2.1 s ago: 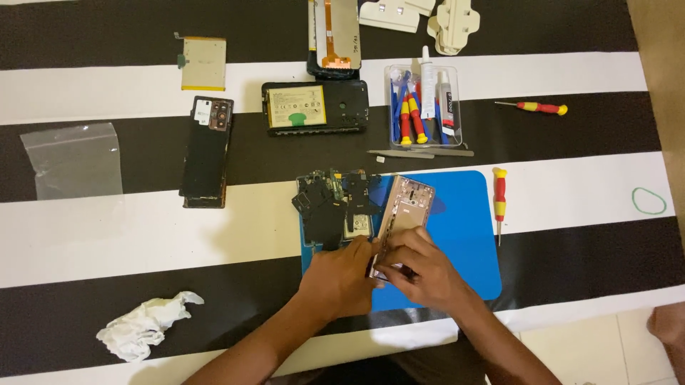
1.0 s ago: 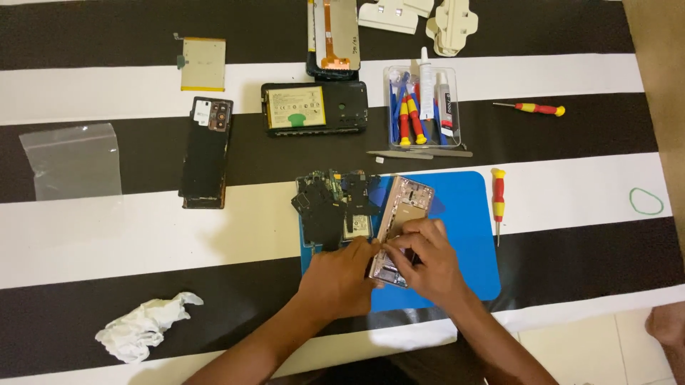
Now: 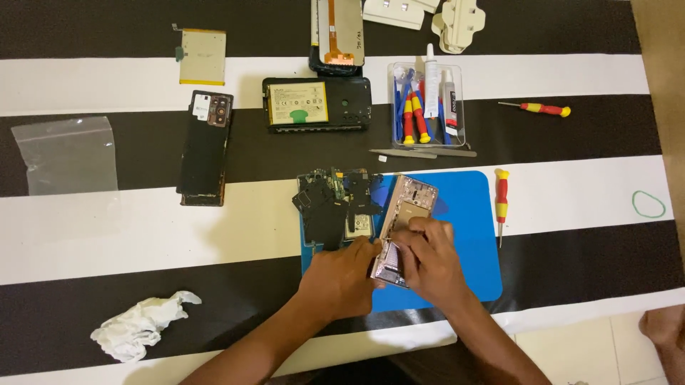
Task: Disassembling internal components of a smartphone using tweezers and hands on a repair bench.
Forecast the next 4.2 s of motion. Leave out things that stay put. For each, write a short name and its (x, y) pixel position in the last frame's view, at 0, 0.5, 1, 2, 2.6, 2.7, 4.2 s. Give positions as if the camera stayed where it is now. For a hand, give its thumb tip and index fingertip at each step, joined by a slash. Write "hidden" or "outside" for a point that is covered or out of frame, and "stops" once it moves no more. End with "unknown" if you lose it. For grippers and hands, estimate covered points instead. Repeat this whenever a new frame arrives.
small black screwdriver: (402, 244) (409, 261) stops
right hand: (401, 241)/(395, 234) (394, 251)/(392, 247) stops

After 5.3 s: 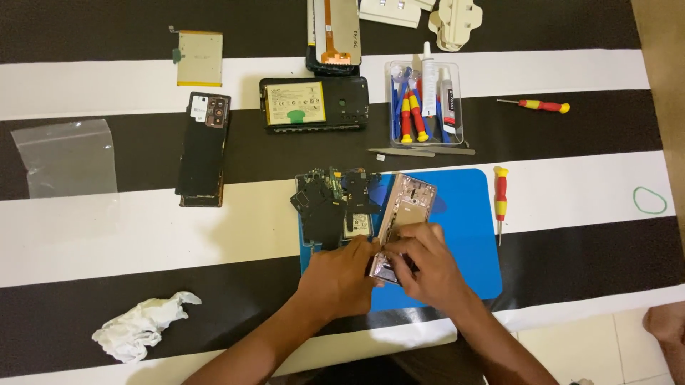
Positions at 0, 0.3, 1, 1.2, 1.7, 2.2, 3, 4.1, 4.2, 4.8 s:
small black screwdriver: (408, 260) (408, 260) (407, 262) (408, 262) (409, 262) (423, 250) (439, 237) (437, 232) (439, 231) (431, 229)
left hand: (378, 282)/(374, 246) (378, 284)/(376, 248) (380, 286)/(374, 250) (377, 284)/(375, 250) (379, 283)/(373, 253) (370, 266)/(373, 265) (326, 263)/(337, 258) (358, 290)/(355, 268) (374, 278)/(370, 265) (381, 262)/(380, 241)
right hand: (392, 254)/(389, 248) (390, 253)/(390, 249) (388, 256)/(386, 251) (390, 255)/(389, 252) (390, 256)/(390, 253) (403, 242)/(405, 237) (424, 231)/(426, 226) (422, 223)/(422, 218) (423, 223)/(423, 218) (413, 222)/(415, 215)

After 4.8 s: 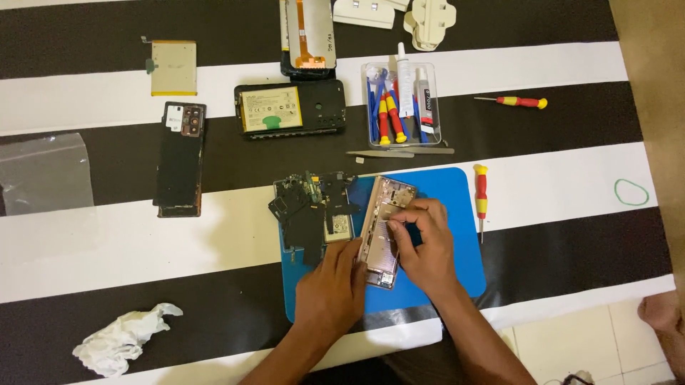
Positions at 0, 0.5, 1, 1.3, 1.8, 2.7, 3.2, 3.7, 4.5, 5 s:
small black screwdriver: (410, 229) (410, 222) (402, 206) (401, 208) (398, 216) (395, 227) (392, 232) (392, 238) (392, 244) (390, 251)
left hand: (363, 264)/(360, 243) (360, 280)/(356, 256) (363, 279)/(352, 239) stops
right hand: (392, 222)/(394, 215) (392, 218)/(393, 210) (387, 201)/(387, 197) (386, 201)/(388, 197) (381, 209)/(383, 202) (375, 222)/(377, 215) (373, 228)/(376, 222) (372, 235)/(373, 228) (373, 238)/(373, 233) (372, 244)/(370, 239)

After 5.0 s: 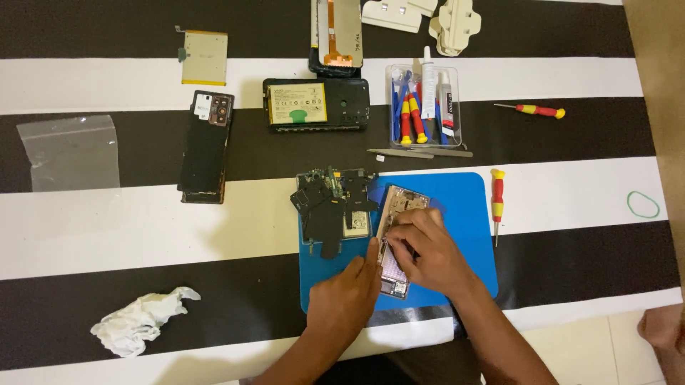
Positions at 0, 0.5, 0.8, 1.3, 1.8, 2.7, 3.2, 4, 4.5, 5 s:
rose-gold phone frame: (398, 242) (399, 241) (398, 241) (399, 242) (399, 241) (400, 242) (400, 243) (407, 249) (408, 251) (404, 258)
small black screwdriver: (408, 247) (407, 252) (406, 255) (479, 199) (464, 200) (459, 208) (455, 208) (453, 208) (455, 206) (439, 213)
left hand: (380, 272)/(376, 241) (379, 270)/(377, 240) (379, 270)/(375, 240) (375, 274)/(373, 246) (376, 273)/(376, 246) (376, 276)/(375, 246) (378, 279)/(377, 252) (392, 300)/(392, 276) (395, 314)/(396, 286) (404, 319)/(387, 278)
right hand: (391, 240)/(389, 235) (387, 248)/(386, 242) (383, 255)/(384, 249) (466, 189)/(465, 191) (454, 191)/(447, 187) (443, 193)/(447, 214) (437, 193)/(443, 215) (433, 195)/(435, 210) (434, 193)/(436, 202) (428, 204)/(415, 200)

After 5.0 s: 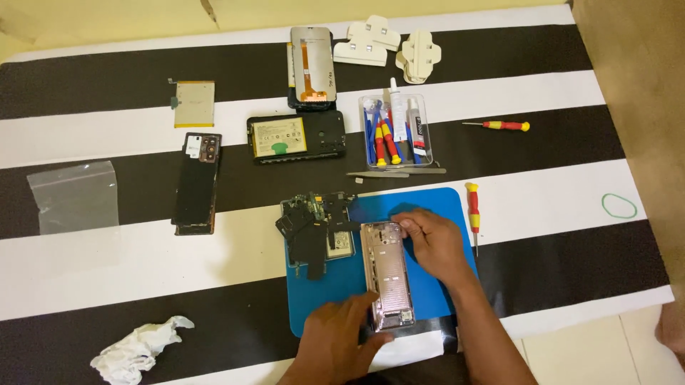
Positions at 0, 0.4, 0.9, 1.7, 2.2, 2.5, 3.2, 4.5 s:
small black screwdriver: (416, 229) (426, 225) (431, 236) (413, 236) (407, 233) (408, 234) (423, 228) (439, 226)
left hand: (392, 336)/(375, 296) (391, 293)/(395, 265) (393, 297)/(394, 268) (390, 296)/(394, 268) (390, 293)/(392, 268) stops
right hand: (405, 222)/(393, 218) (413, 220)/(404, 212) (423, 236)/(418, 224) (402, 230)/(393, 221) (392, 227)/(386, 221) (393, 227)/(386, 221) (410, 224)/(405, 216) (431, 227)/(431, 221)

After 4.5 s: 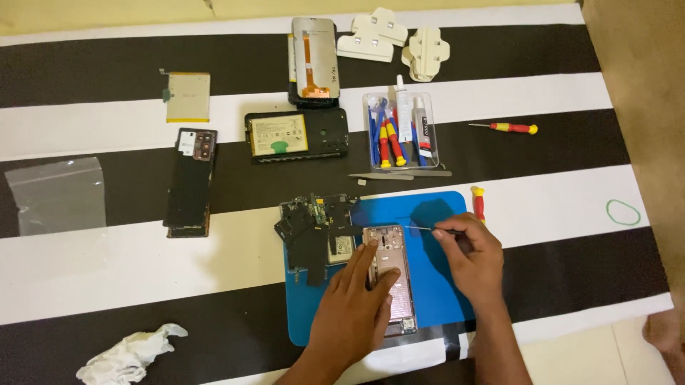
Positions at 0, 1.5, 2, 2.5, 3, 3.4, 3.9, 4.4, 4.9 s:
small black screwdriver: (445, 232) (430, 219) (432, 220) (434, 239) (430, 233) (429, 233) (441, 221) (422, 208) (419, 213)
right hand: (437, 233)/(437, 226) (416, 219)/(418, 198) (414, 224)/(416, 204) (420, 239)/(416, 228) (422, 232)/(424, 220) (420, 232)/(425, 224) (434, 215)/(439, 204) (414, 207)/(415, 183) (439, 186)/(436, 174)

